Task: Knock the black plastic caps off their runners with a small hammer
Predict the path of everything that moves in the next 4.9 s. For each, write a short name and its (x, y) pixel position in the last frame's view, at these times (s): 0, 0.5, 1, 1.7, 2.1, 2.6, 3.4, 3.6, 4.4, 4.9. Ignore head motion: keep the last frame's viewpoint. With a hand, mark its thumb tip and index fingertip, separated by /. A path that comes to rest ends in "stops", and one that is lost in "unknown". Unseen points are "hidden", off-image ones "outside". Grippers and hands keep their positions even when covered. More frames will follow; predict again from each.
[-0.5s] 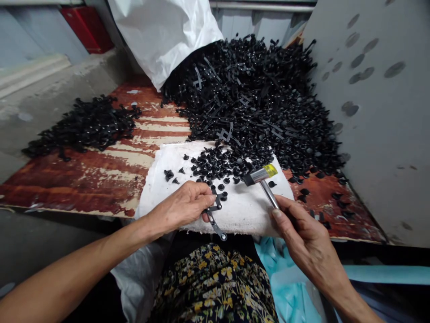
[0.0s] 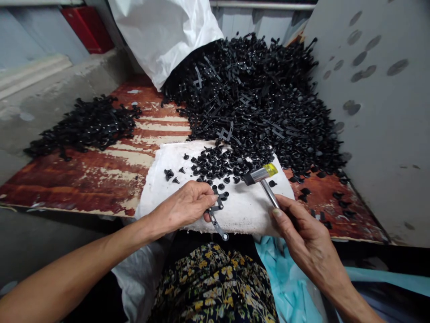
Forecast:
small hammer with yellow and black tips: (271, 194) (269, 195) (261, 199) (261, 201) (264, 200) (263, 193) (271, 192) (271, 192) (270, 192) (265, 192)
branched black plastic runner: (216, 211) (216, 211) (219, 213) (219, 213) (221, 219) (229, 219) (207, 188) stops
left hand: (218, 198)/(213, 208) (216, 199)/(210, 210) (216, 201)/(211, 214) (216, 201)/(210, 216) (220, 207)/(214, 221) (221, 207)/(214, 198) (214, 180)/(205, 175) (220, 182)/(203, 174) (215, 181)/(202, 173) (216, 182)/(202, 175)
right hand: (275, 210)/(267, 199) (273, 212)/(266, 196) (282, 230)/(267, 197) (285, 230)/(268, 198) (271, 223)/(258, 197) (245, 203)/(247, 206) (262, 202)/(261, 210) (263, 202)/(261, 209) (261, 201)/(260, 209) (259, 202)/(254, 205)

